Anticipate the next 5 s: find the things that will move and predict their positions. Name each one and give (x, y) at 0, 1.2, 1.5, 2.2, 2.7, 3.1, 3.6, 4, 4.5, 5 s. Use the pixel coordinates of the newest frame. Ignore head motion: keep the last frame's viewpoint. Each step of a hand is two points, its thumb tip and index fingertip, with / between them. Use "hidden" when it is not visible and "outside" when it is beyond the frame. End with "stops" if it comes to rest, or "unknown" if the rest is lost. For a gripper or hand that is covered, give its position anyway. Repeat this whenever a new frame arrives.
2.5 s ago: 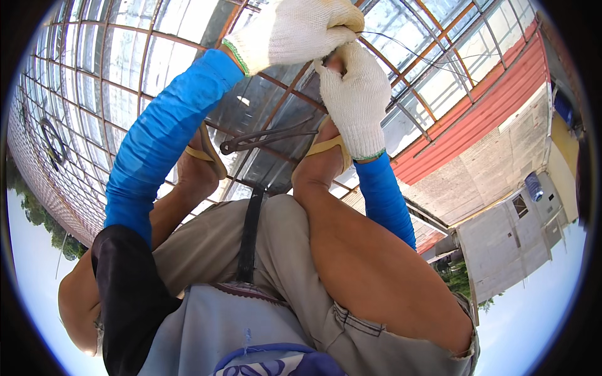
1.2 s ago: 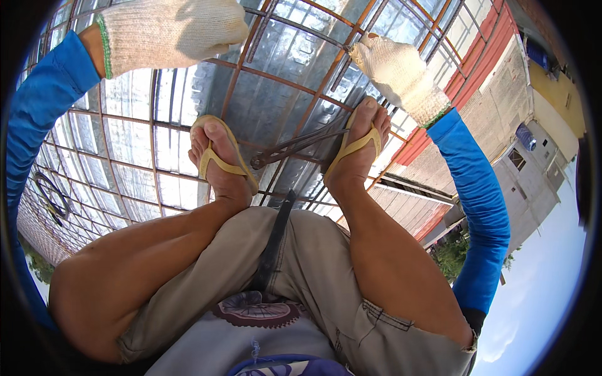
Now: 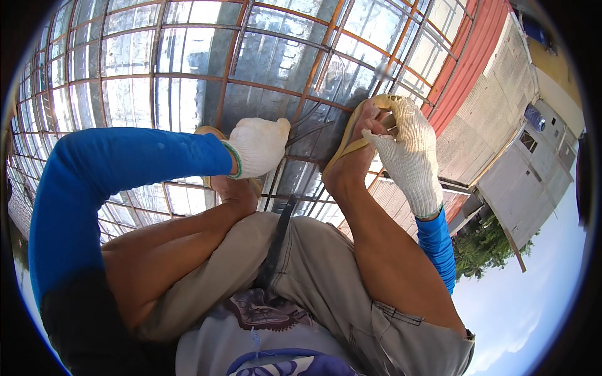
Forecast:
rusty long-handled pincers: (295, 132) (446, 25) (399, 72) (386, 68) (395, 71) (392, 70) (391, 68) (393, 74) stops
left hand: (274, 148)/(268, 138) (431, 51)/(435, 64) (409, 94)/(419, 105) (409, 90)/(408, 95) (415, 89)/(417, 91) (399, 73)/(416, 86) (401, 74)/(427, 90) (367, 70)/(353, 68) (375, 73)/(373, 75) (390, 66)/(393, 76)
right hand: (370, 130)/(379, 103) (522, 99)/(506, 95) (474, 95)/(455, 76) (450, 84)/(438, 72) (451, 105)/(437, 86) (445, 101)/(438, 77) (433, 114)/(424, 79) (435, 94)/(426, 68) (424, 108)/(420, 95) (423, 115)/(425, 113)

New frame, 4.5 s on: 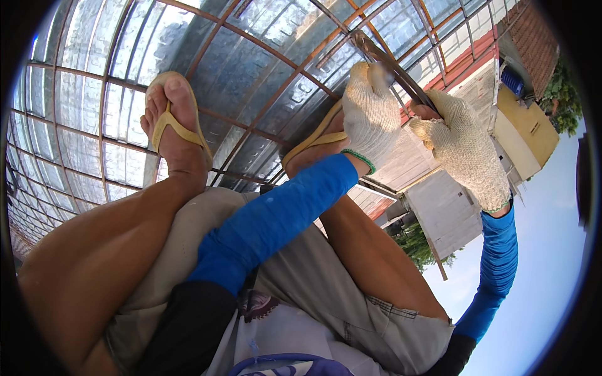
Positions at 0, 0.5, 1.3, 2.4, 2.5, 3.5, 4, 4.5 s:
rusty long-handled pincers: (399, 75) (393, 78) (388, 68) (384, 82) (384, 78) (388, 81) (391, 87) (393, 99)
left hand: (383, 71)/(376, 72) (396, 70)/(391, 79) (404, 59)/(409, 76) (396, 59)/(407, 73) (402, 62)/(407, 77) (376, 51)/(396, 68) (390, 44)/(399, 67) (381, 42)/(393, 63)
right hand: (423, 121)/(420, 108) (411, 125)/(412, 124) (406, 105)/(425, 84) (397, 131)/(399, 113) (401, 138)/(398, 125) (411, 139)/(413, 105) (405, 140)/(403, 139) (399, 153)/(424, 110)

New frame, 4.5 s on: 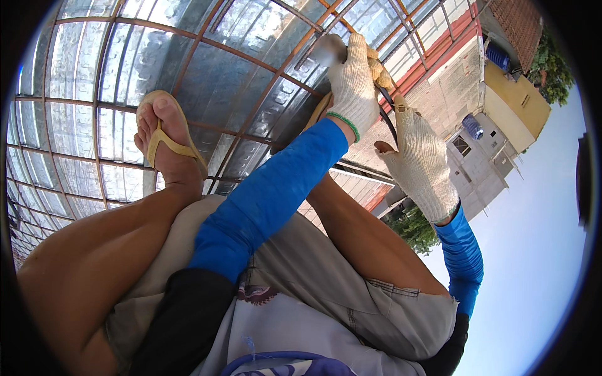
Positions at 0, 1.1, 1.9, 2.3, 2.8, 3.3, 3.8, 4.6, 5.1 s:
rusty long-handled pincers: (373, 90) (349, 102) (352, 99) (363, 97) (369, 96) (368, 83) (371, 92) (368, 91) (359, 98)
left hand: (355, 37)/(370, 56) (356, 68)/(371, 68) (358, 56)/(374, 60) (360, 49)/(374, 48) (363, 44)/(371, 45) (364, 43)/(362, 49) (356, 38)/(367, 50) (360, 39)/(376, 56) (353, 48)/(371, 64)
right hand: (385, 142)/(404, 97) (351, 141)/(348, 139) (368, 128)/(363, 126) (370, 131)/(374, 113) (369, 147)/(381, 103) (360, 114)/(377, 96) (372, 115)/(373, 104) (361, 135)/(372, 107) (377, 123)/(365, 121)

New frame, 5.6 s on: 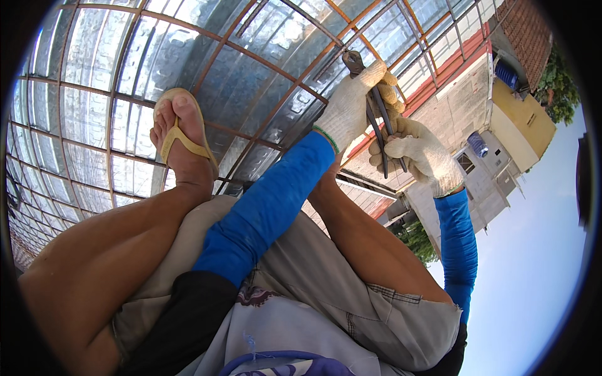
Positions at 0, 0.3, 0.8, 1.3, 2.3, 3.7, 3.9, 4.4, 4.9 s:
rusty long-handled pincers: (375, 111) (377, 110) (382, 105) (381, 106) (376, 97) (396, 113) (395, 111) (398, 104) (402, 84)
left hand: (378, 64)/(391, 81) (380, 63)/(392, 79) (378, 59)/(389, 74) (376, 55)/(389, 69) (371, 49)/(384, 67) (423, 51)/(431, 88) (426, 58)/(430, 89) (435, 58)/(419, 77) (391, 47)/(407, 58)
right hand: (388, 144)/(379, 133) (389, 143)/(380, 130) (378, 151)/(397, 122) (388, 132)/(380, 143) (382, 137)/(377, 141) (409, 125)/(391, 107) (407, 123)/(386, 103) (384, 115)/(387, 100) (408, 97)/(403, 100)

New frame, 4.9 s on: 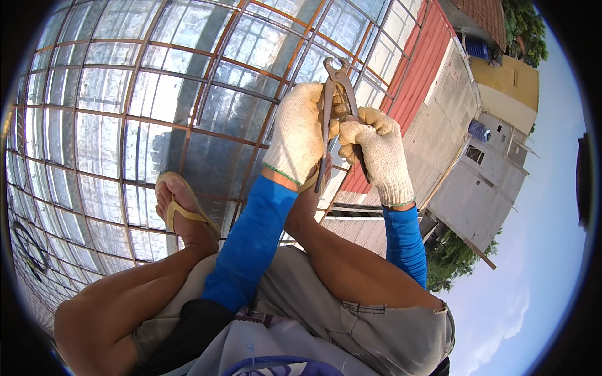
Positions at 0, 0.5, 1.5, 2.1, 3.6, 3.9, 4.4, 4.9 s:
rusty long-handled pincers: (340, 115) (346, 113) (368, 71) (337, 81) (335, 75) stops
thin dark tie wire: hidden hidden (304, 56) (296, 60) (329, 154) (341, 108) (334, 114) (333, 95)
left hand: (316, 88)/(336, 89) (338, 89)/(348, 90) (305, 69)/(310, 70) (296, 70)/(300, 73) (300, 169)/(300, 161) (321, 139)/(320, 143) (334, 121)/(327, 121) (331, 75)/(334, 80)
right hand: (345, 124)/(343, 128) (350, 112)/(352, 117) (359, 75)/(356, 72) (330, 83)/(345, 68) (349, 152)/(357, 144) (363, 91)/(355, 81) (340, 108)/(331, 101) (331, 106)/(330, 102)

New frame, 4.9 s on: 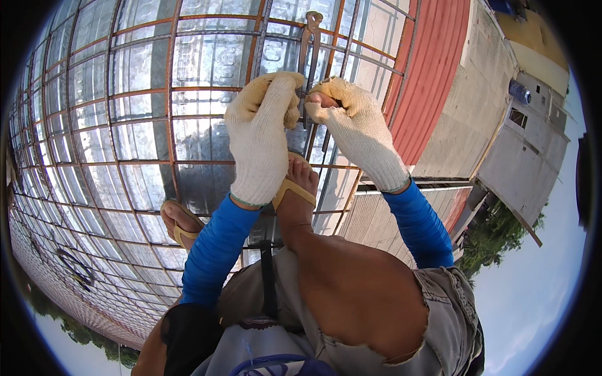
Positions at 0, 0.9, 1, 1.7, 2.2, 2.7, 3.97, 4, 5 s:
thin dark tie wire: (303, 97) (307, 101) (289, 122) (279, 123) (298, 104) (311, 102) (307, 122) (309, 121) (402, 102)
left hand: (282, 78)/(296, 80) (286, 72)/(297, 79) (275, 73)/(287, 80) (249, 60)/(272, 66) (263, 47)/(288, 44) (292, 42)/(307, 44) (300, 62)/(315, 65) (301, 60)/(316, 63) (384, 65)/(383, 66)
right hand: (306, 109)/(310, 102) (320, 119)/(318, 114) (301, 149)/(301, 135) (311, 182)/(294, 167) (318, 152)/(309, 141) (315, 152)/(325, 125) (306, 169)/(301, 142) (311, 166)/(308, 140) (407, 154)/(406, 139)

